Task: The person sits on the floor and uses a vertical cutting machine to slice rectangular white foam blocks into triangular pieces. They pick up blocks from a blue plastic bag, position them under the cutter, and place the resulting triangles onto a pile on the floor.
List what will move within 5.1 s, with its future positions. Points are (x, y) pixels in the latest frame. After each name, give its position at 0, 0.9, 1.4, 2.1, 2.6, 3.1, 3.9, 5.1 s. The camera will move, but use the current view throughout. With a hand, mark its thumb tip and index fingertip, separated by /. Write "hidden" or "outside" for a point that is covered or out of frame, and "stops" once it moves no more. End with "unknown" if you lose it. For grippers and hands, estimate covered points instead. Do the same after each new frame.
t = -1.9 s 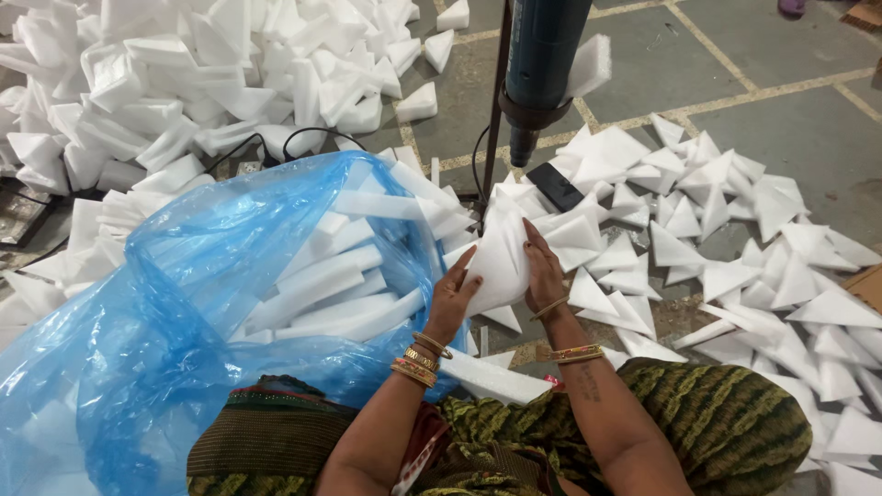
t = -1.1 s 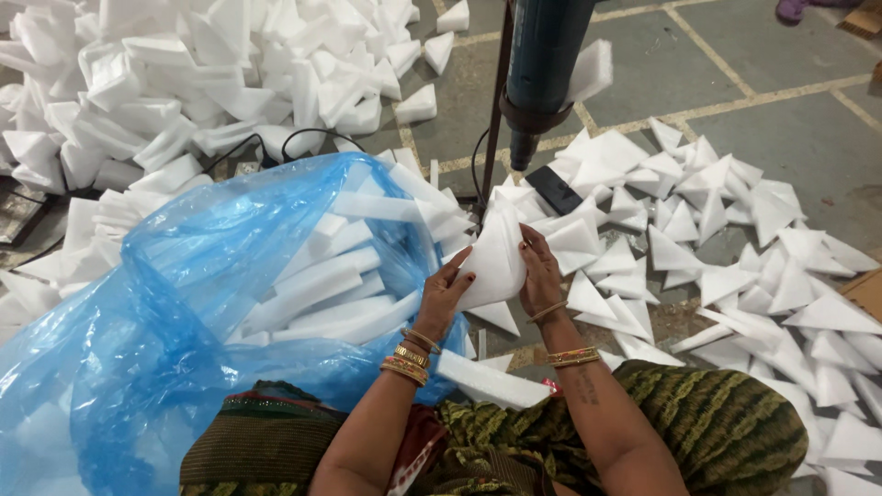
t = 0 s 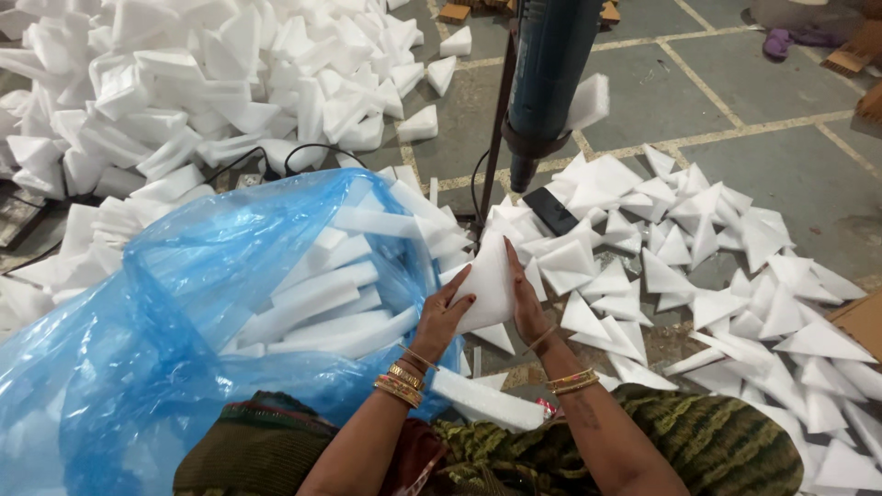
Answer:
white foam corner cap: (487, 285) (480, 307) (470, 314) (484, 320) (490, 322) (490, 298) (490, 302) (501, 272)
left hand: (474, 297)/(471, 266) (476, 321)/(468, 276) (477, 323)/(465, 271) (490, 330)/(485, 274) (490, 336)/(493, 278) (491, 306)/(492, 251) (491, 309)/(496, 257) (465, 275)/(456, 248)
right hand: (509, 280)/(501, 246) (503, 313)/(496, 263) (495, 320)/(485, 266) (522, 291)/(498, 250) (509, 293)/(504, 268) (543, 248)/(514, 243) (523, 253)/(508, 238) (550, 265)/(549, 257)

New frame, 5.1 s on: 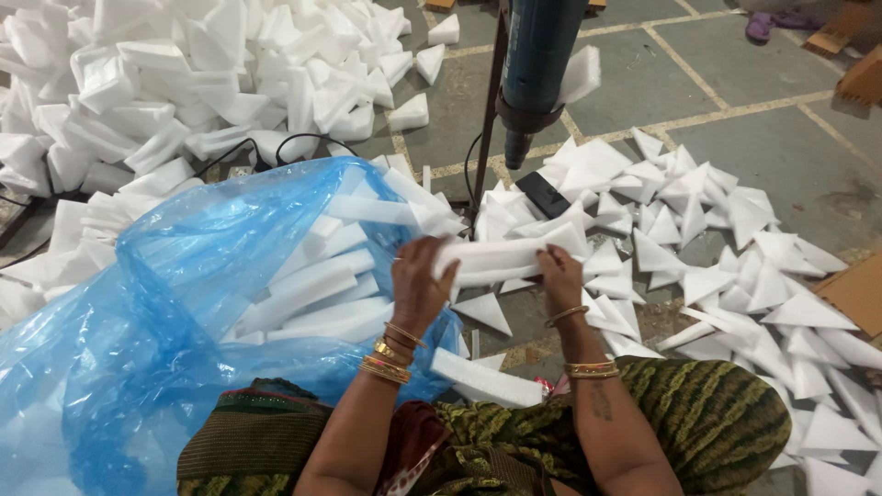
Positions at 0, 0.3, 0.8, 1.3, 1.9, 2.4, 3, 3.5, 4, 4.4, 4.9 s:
white foam corner cap: (493, 260) (498, 256) (491, 263) (496, 255) (511, 229) (474, 257) (464, 256) (445, 259) (442, 259) (443, 258) (454, 252)
left hand: (458, 263)/(449, 236) (454, 268)/(435, 226) (462, 267)/(445, 231) (467, 212)/(470, 215) (470, 194)/(478, 199) (441, 251)/(422, 225) (412, 244)/(414, 226) (403, 242)/(409, 230) (409, 241)/(405, 229) (410, 242)/(406, 228) (427, 252)/(427, 232)
right hand: (541, 253)/(540, 247) (550, 249)/(544, 240) (535, 259)/(522, 254) (535, 253)/(522, 250) (557, 231)/(557, 226) (518, 261)/(523, 247) (507, 267)/(507, 252) (485, 269)/(476, 261) (480, 271)/(473, 263) stops

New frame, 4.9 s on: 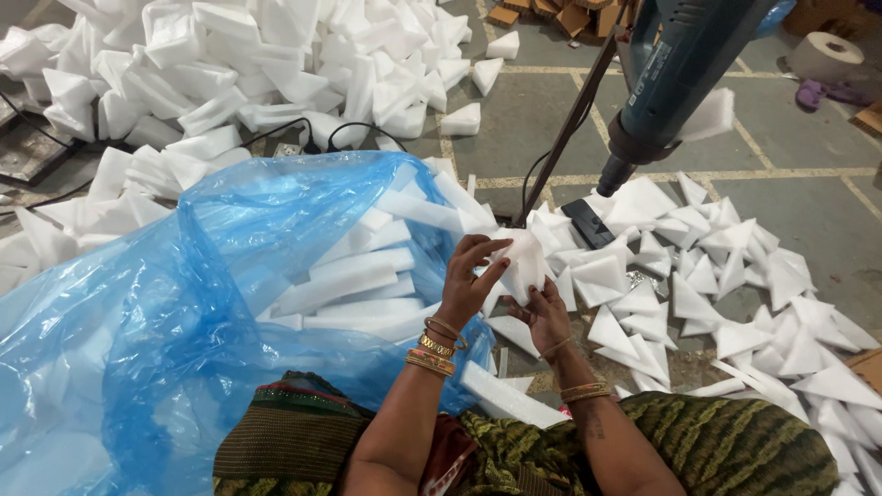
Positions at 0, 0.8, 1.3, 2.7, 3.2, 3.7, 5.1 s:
white foam corner cap: (521, 265) (506, 261) (505, 300) hidden hidden hidden hidden
bunch of white foam triangles: hidden hidden hidden (723, 340) (723, 340) (723, 340) (672, 288)
left hand: (506, 261)/(509, 241) (476, 246)/(474, 229) (395, 232)/(386, 216) (474, 285)/(474, 277) (552, 330)/(555, 323) (532, 334)/(535, 327) (568, 283)/(560, 253)
right hand: (532, 288)/(530, 272) (529, 288)/(530, 274) (479, 229)/(482, 229) outside outside outside (719, 370)/(750, 373)

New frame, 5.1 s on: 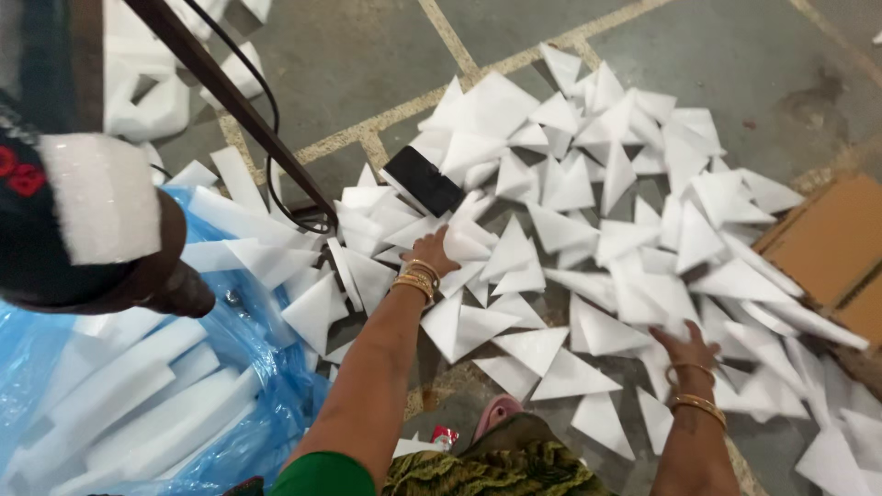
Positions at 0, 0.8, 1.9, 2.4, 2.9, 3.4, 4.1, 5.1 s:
bunch of white foam triangles: (537, 303) (493, 336) (452, 364) (450, 371) (460, 355) (473, 344) (463, 380) (382, 393)
left hand: (458, 267)/(446, 229) (417, 221)/(406, 210) (428, 334)/(427, 301) (454, 461)/(480, 420) (414, 404)/(424, 384) (426, 408)/(434, 379) (409, 369)/(414, 332) (353, 362)/(334, 326)
right hand: (645, 326)/(684, 314) (577, 336)/(582, 339) (472, 355)/(475, 324) (627, 405)/(668, 406) (599, 347)/(609, 331) (690, 345)/(745, 328) (508, 365)/(525, 333) (592, 420)/(586, 378)

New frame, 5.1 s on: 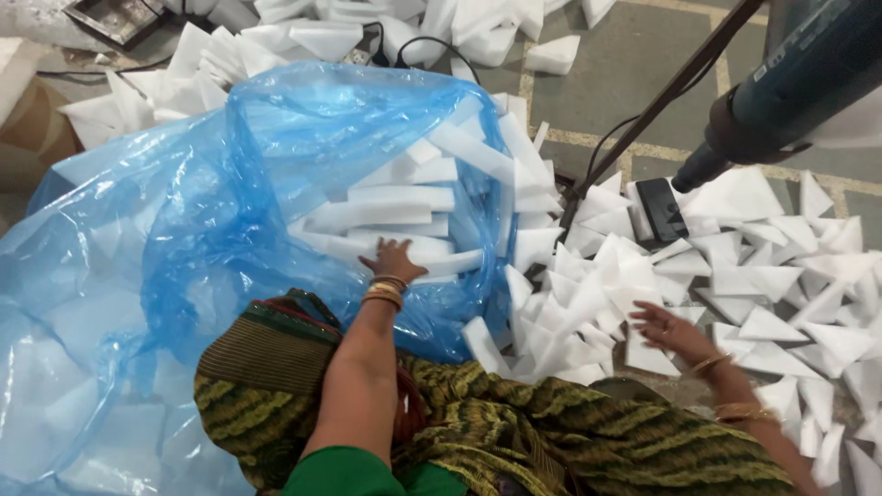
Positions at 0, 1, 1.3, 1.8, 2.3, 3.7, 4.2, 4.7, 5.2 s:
long white foam strip: (420, 266) (286, 311) (277, 230) (287, 255) (296, 252) (330, 317) (339, 337) (409, 265) (404, 267)
long white foam strip: (485, 347) (415, 316) (409, 318) (350, 313) (186, 426) stops
white foam triangle: hidden hidden hidden hidden (470, 261) (428, 228) (426, 232) (469, 194) (477, 191)
left hand: (424, 271)/(409, 240) (337, 285)/(340, 274) (328, 216)/(309, 192) (344, 203)/(324, 181) (331, 203)/(328, 184) (383, 240)/(381, 199) (393, 246)/(396, 201) (434, 196)/(442, 164) (433, 189)/(437, 151)
right hand: (638, 329)/(633, 301) (429, 330)/(436, 308) (436, 326)/(424, 317) (440, 235)/(444, 192) (469, 280)/(473, 240) (449, 242)/(440, 201) (444, 241)/(442, 204) (483, 201)/(481, 171) (492, 193)/(491, 157)

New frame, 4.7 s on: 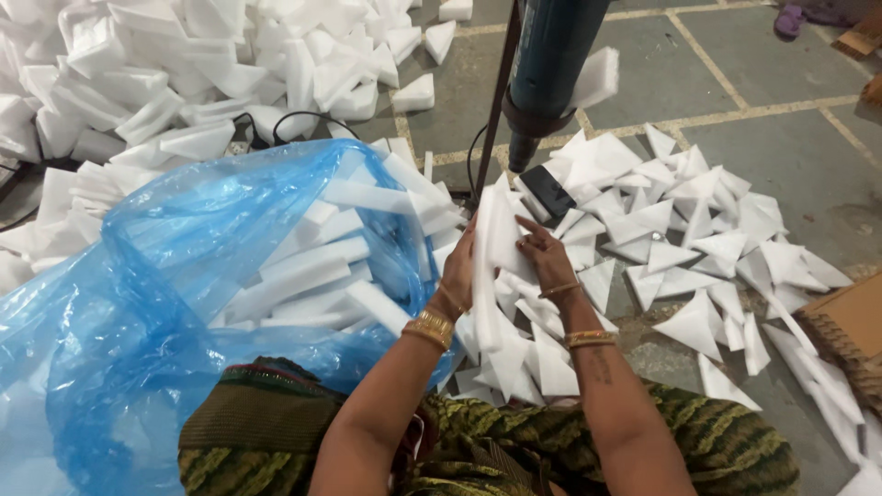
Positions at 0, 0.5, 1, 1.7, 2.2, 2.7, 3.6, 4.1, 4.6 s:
long white foam strip: (484, 269) (489, 266) (449, 304) (397, 269) (411, 270) (418, 283) (456, 298) (481, 273) (485, 274)
white foam triangle: (507, 237) (518, 232) (475, 263) (432, 287) (443, 291) (441, 309) (480, 319) (507, 294) (511, 296)
white foam triangle: hidden hidden hidden hidden (497, 328) (518, 251) (482, 270) (506, 239) (511, 238)
left hand: (480, 234)/(486, 210) (482, 227)/(486, 197) (445, 267)/(446, 236) (392, 260)/(393, 242) (401, 253)/(407, 238) (419, 265)/(410, 246) (456, 279)/(451, 250) (478, 240)/(480, 221) (484, 241)/(485, 220)
right hand: (519, 244)/(517, 219) (529, 235)/(529, 206) (484, 270)/(482, 238) (482, 308)/(489, 280) (490, 372)/(496, 351) (542, 254)/(559, 233) (495, 276)/(492, 249) (520, 249)/(514, 225) (525, 244)/(524, 218)

